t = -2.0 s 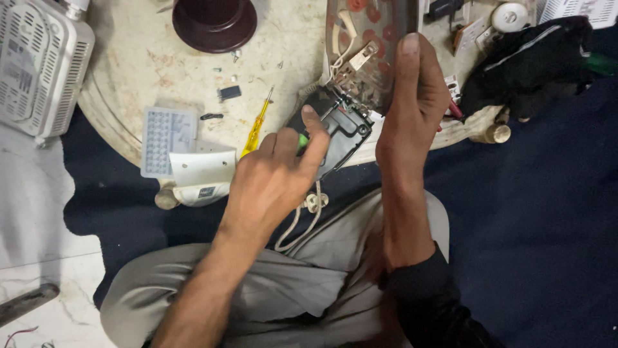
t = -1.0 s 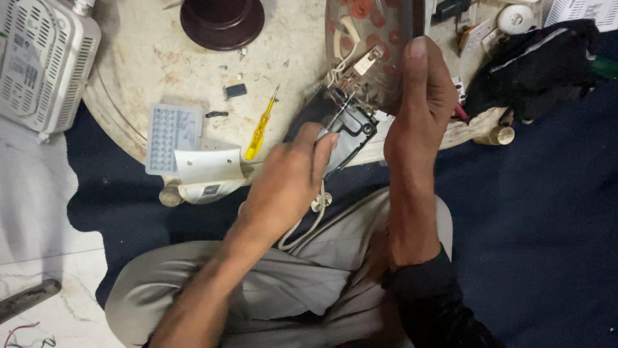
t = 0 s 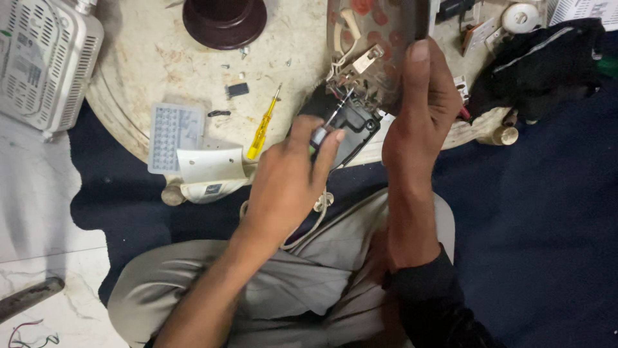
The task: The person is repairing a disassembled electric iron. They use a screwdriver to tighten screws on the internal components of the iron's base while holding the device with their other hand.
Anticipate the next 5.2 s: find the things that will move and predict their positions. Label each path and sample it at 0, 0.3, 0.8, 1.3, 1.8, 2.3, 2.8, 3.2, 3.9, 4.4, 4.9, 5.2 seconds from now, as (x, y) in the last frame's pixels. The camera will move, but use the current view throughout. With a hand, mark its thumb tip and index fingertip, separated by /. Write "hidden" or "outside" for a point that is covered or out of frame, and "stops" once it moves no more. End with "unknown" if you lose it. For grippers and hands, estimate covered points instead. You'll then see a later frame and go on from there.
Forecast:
metal iron soleplate with wiring: (375, 50) (363, 46) (360, 39) (368, 44) (390, 45) (386, 46) (388, 41) (386, 43) (384, 38) (383, 33) stops
left hand: (339, 135)/(321, 127) (332, 129)/(337, 148) (327, 133)/(315, 120) (324, 134)/(310, 119) (336, 149)/(330, 124) (315, 161)/(334, 117) (316, 167)/(334, 124) (318, 163)/(326, 135) (321, 166)/(325, 133) (325, 156)/(323, 121) (326, 151)/(316, 124) (331, 153)/(327, 120)
right hand: (421, 52)/(391, 67) (409, 63)/(383, 58) (396, 78)/(385, 52) (411, 67)/(390, 47) (456, 48)/(424, 20) (454, 48)/(424, 21) (458, 46)/(425, 22) (456, 49)/(425, 22) (451, 51)/(419, 30) (442, 53)/(409, 48) (443, 55)/(414, 42) (445, 53)/(416, 45)

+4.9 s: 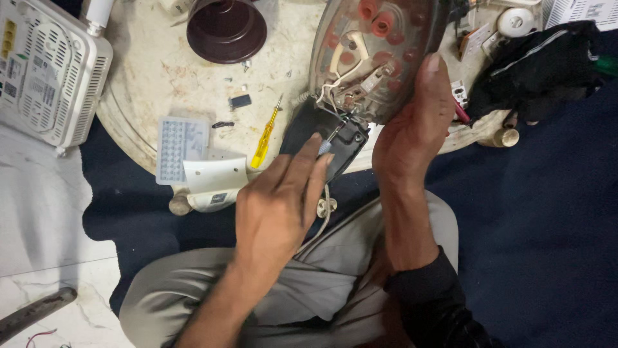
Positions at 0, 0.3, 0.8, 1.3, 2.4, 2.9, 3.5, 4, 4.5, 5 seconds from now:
left hand: (325, 162)/(315, 136) (331, 164)/(325, 133) (327, 151)/(318, 139) (315, 145)/(322, 158) (328, 168)/(320, 147) (325, 157)/(312, 141) (327, 161)/(311, 155) (308, 149)/(302, 163) (326, 165)/(315, 149) (322, 158)/(312, 144)
right hand: (437, 66)/(408, 55) (439, 65)/(410, 58) (431, 73)/(401, 59) (425, 74)/(393, 69) (439, 60)/(409, 41) (446, 65)/(414, 46) (437, 70)/(403, 56) (437, 70)/(405, 53) (437, 69)/(410, 44) (445, 70)/(416, 44)

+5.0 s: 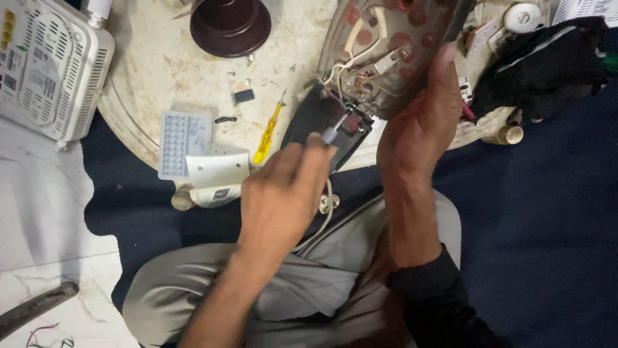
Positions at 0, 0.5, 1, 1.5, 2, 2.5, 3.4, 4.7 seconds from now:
metal iron soleplate with wiring: (394, 43) (396, 42) (397, 38) (388, 38) (383, 31) (370, 35) (393, 28) (409, 23)
green-handled screwdriver: (328, 136) (324, 155) (322, 153) (305, 140) (306, 137) (307, 134) (318, 151) (303, 135)
left hand: (327, 155)/(316, 140) (321, 168)/(316, 156) (316, 169)/(311, 150) (305, 152)/(288, 145) (311, 151)/(290, 137) (310, 150)/(288, 134) (323, 164)/(303, 154) (328, 139)/(328, 130)
right hand: (453, 65)/(424, 38) (462, 58)/(429, 34) (462, 57)/(424, 32) (448, 52)/(417, 28) (447, 56)/(418, 30) (433, 57)/(402, 35) (450, 51)/(426, 29) (472, 56)/(442, 34)

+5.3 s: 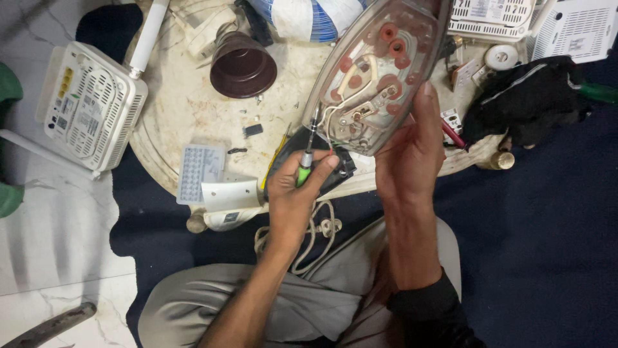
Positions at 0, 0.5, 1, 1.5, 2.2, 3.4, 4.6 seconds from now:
metal iron soleplate with wiring: (375, 75) (374, 78) (376, 77) (337, 80) (310, 116) (283, 100) (282, 102)
green-handled screwdriver: (307, 159) (312, 166) (300, 169) (274, 157) (264, 151) (260, 142) (261, 145)
left hand: (333, 161)/(331, 158) (323, 168)/(315, 155) (312, 169)/(305, 157) (296, 157)/(284, 145) (300, 153)/(271, 126) (283, 138)/(269, 122) (286, 132)/(272, 117)
right hand: (430, 91)/(407, 68) (429, 89)/(406, 67) (430, 87)/(403, 65) (386, 100)/(369, 102) (357, 112)/(342, 104) (333, 152)/(341, 137) (332, 139)/(336, 127)

